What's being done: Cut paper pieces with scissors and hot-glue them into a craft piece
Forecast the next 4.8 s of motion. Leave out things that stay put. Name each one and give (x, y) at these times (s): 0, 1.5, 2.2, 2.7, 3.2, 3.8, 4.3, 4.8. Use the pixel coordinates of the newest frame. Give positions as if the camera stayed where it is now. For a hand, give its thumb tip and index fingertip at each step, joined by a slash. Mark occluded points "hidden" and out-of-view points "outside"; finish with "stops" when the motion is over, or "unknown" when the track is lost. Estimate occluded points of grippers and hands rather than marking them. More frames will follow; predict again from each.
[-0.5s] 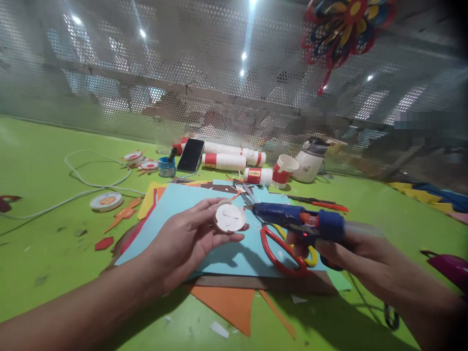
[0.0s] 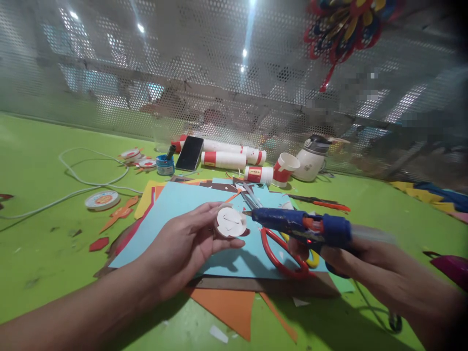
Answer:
small round white and red paper craft piece: (230, 222) (231, 229) (233, 230) (233, 231) stops
blue hot glue gun: hidden (289, 233) (289, 232) (292, 233) (294, 235) (296, 235) (294, 234) (298, 233)
left hand: (222, 211)/(236, 207) (226, 216)/(231, 210) (227, 218)/(234, 212) stops

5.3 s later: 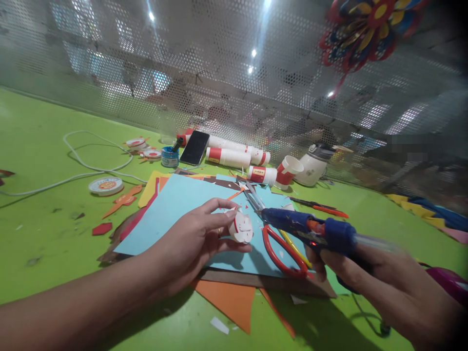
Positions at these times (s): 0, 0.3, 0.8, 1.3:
small round white and red paper craft piece: (241, 228) (241, 225) (238, 218) (245, 227)
blue hot glue gun: (311, 229) (321, 211) (316, 203) (317, 209)
right hand: (325, 254)/(325, 278) (323, 223)/(313, 212) (314, 208)/(315, 204) (312, 199)/(309, 197)

